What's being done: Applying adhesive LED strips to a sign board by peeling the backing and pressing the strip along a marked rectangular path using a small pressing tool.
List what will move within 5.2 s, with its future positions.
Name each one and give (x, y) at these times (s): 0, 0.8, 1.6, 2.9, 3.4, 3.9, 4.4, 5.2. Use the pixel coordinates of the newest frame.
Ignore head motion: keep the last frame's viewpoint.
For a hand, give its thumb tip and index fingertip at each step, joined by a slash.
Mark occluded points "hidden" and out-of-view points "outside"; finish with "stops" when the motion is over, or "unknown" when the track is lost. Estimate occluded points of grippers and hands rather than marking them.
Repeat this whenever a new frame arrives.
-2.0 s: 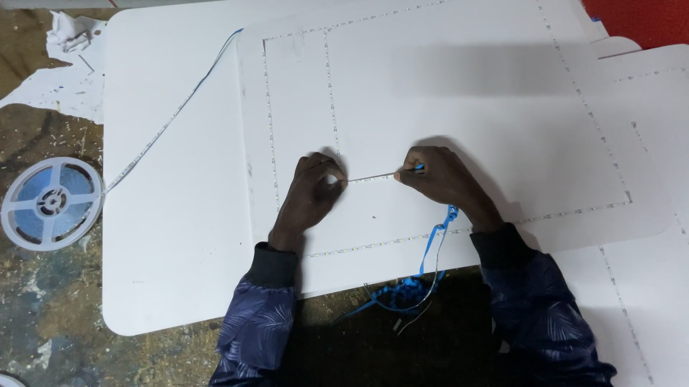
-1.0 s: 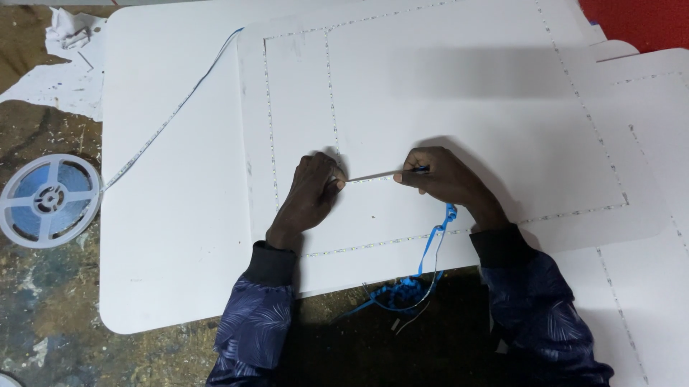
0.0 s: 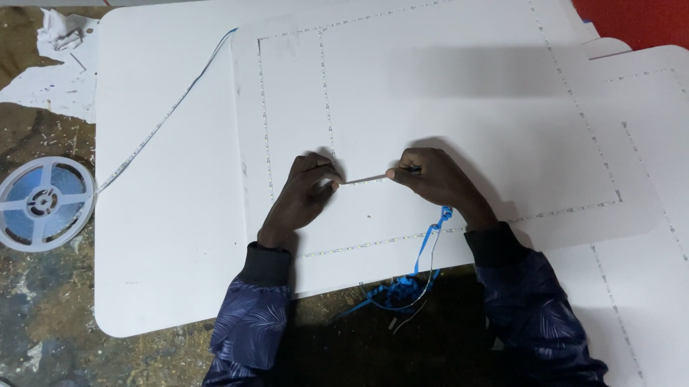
white LED strip: (364, 182) (365, 180) (364, 180) (364, 179) (365, 178) (363, 185) (354, 206) (360, 186)
blue backing tape: (428, 236) (428, 237) (426, 238) (426, 240) (427, 242) (428, 242) (419, 250) (421, 244)
left hand: (335, 186)/(340, 185) (337, 186)/(341, 183) (336, 186)/(341, 180) (336, 185)/(341, 180) (338, 183)/(341, 177) (334, 182)/(343, 179) (335, 181)/(341, 175) (331, 169)/(339, 144)
right hand: (391, 172)/(401, 180) (393, 166)/(402, 178) (393, 168)/(402, 179) (394, 169)/(399, 171) (394, 169)/(399, 173) (383, 187)/(388, 191) (377, 232)/(371, 227) (385, 172)/(383, 166)

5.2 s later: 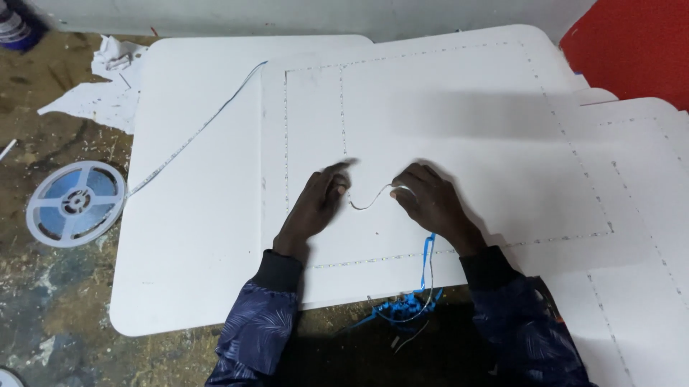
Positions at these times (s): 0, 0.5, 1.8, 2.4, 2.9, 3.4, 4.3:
white LED strip: (370, 203) (372, 201) (364, 208) (358, 220) (360, 224) (362, 221) (378, 190)
blue backing tape: (425, 260) (429, 254) (420, 258) (418, 269) (418, 269) (419, 268) (436, 249)
left hand: (345, 186)/(354, 164) (341, 159)/(341, 123) (352, 196)/(354, 194) (351, 196)/(352, 194) (347, 199)/(354, 197) (347, 199)/(347, 194) (351, 197)/(353, 193)
right hand: (394, 192)/(393, 187) (395, 194)/(393, 186) (378, 222)/(379, 222) (372, 251)/(369, 250) (374, 257)/(373, 257) (380, 248)/(380, 246) (408, 186)/(409, 188)

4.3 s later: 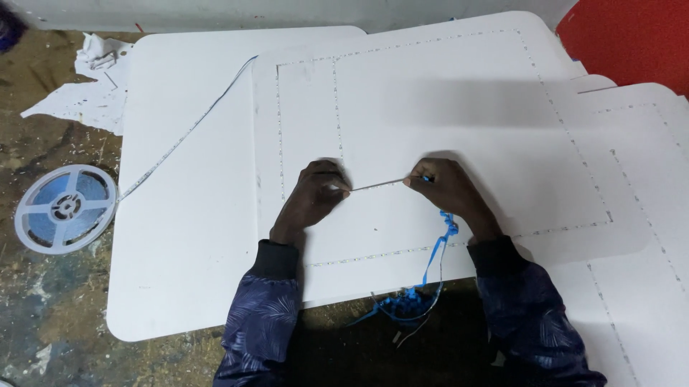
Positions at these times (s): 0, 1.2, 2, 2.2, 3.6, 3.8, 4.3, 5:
white sign board: (422, 144) (422, 144) (422, 144) (422, 144) (427, 151) (429, 151) (408, 167) (324, 178)
white LED strip: (378, 186) (381, 187) (382, 186) (384, 186) (404, 225) stops
blue backing tape: (438, 245) (441, 242) (440, 243) (441, 243) (444, 269) (444, 269) (444, 269) (275, 321)
left hand: (350, 194)/(352, 190) (350, 194)/(349, 188) (350, 192)/(343, 181) (350, 193)/(352, 187) (416, 248)/(396, 211) (418, 310)/(426, 250) (363, 342)/(385, 276) (281, 325)/(270, 287)
right hand: (408, 181)/(409, 184) (409, 180)/(410, 183) (408, 181)/(409, 182) (407, 181)/(409, 183) (422, 222)/(424, 182) (423, 288)/(424, 227) (432, 291)/(406, 258) (297, 343)/(285, 304)

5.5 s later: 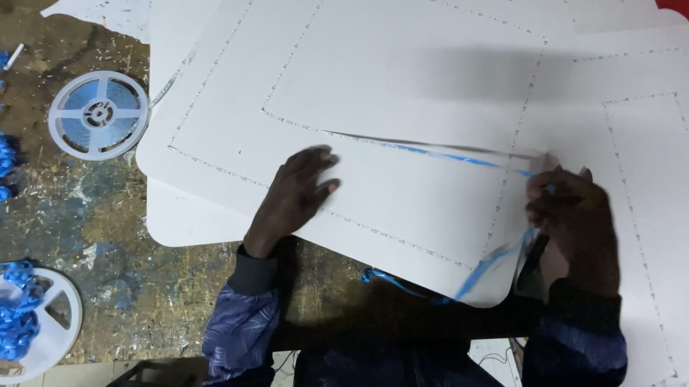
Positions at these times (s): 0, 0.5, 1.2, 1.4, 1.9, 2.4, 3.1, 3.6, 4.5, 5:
white LED strip: (382, 144) (358, 133) (378, 119) (382, 116) (365, 115) (362, 101) (366, 105) (366, 104) (390, 135) (441, 157)
blue backing tape: (506, 183) (520, 133) (480, 125) (468, 118) (498, 134) stops
left hand: (336, 185)/(336, 159) (308, 137)/(300, 121) (309, 136)/(308, 120) (311, 135)/(310, 119) (316, 136)/(315, 122) (313, 131)/(310, 117) (312, 128)/(306, 114) (313, 130)/(303, 114) (392, 171)/(380, 145) (402, 181)/(402, 157)
right hand: (529, 200)/(534, 190) (394, 158)/(386, 133) (502, 113)/(502, 113) (487, 108)/(481, 94) (396, 139)/(391, 134) (404, 138)/(386, 140) (407, 158)/(393, 154) (403, 156)/(391, 155) (412, 164)/(394, 160) (458, 178)/(447, 175)

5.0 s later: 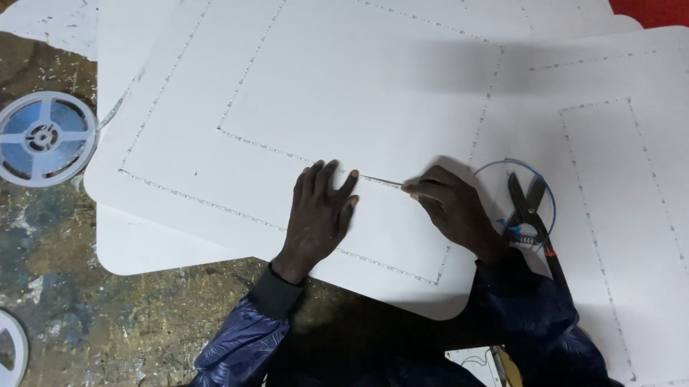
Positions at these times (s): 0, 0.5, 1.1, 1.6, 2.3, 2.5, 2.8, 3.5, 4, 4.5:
white LED strip: (382, 182) (401, 189) (405, 189) (421, 184) (439, 165) (403, 173) (409, 165) stops
left hand: (357, 201)/(356, 174) (380, 209)/(374, 178) (380, 184)/(382, 183) (383, 185)/(383, 185) (380, 182)/(380, 182) (384, 179)/(381, 181) (377, 182)/(380, 180) (374, 182)/(380, 181) (374, 182)/(384, 183) (380, 180)/(385, 181)
right hand: (413, 194)/(403, 192) (422, 195)/(412, 194) (421, 195)/(412, 193) (436, 190)/(428, 184) (466, 146)/(465, 129) (404, 182)/(401, 176) (413, 172)/(410, 170) (405, 162)/(403, 162) (392, 165)/(392, 158) (392, 163)/(399, 164)

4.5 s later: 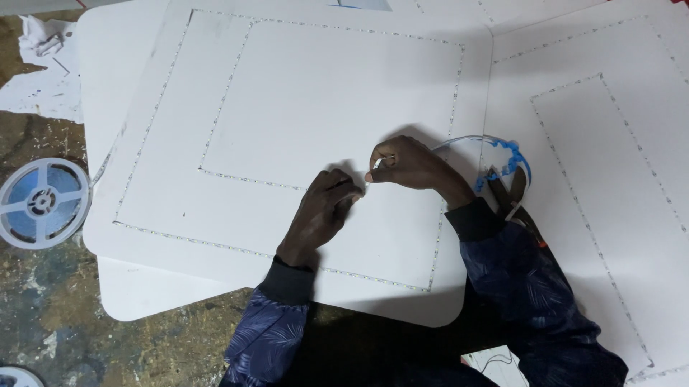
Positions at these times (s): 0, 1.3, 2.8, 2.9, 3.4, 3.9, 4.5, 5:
white sign board: (293, 137) (293, 137) (293, 137) (290, 136) (280, 136) (286, 105) (359, 117) (340, 108)
white LED strip: (368, 181) (367, 175) (375, 283) stops
left hand: (358, 196)/(363, 196) (359, 197)/(365, 198) (335, 265)/(323, 252) (304, 285)/(293, 277) (310, 281)/(295, 272) (252, 269)/(244, 236) (194, 216)/(176, 199) (277, 242)/(283, 212)
right hand: (368, 178)/(376, 177) (363, 179)/(364, 173) (433, 230)/(459, 198) (434, 235)/(461, 203) (414, 256)/(453, 220) (411, 241)/(395, 220) (339, 270)/(330, 258) (332, 314)/(319, 306)

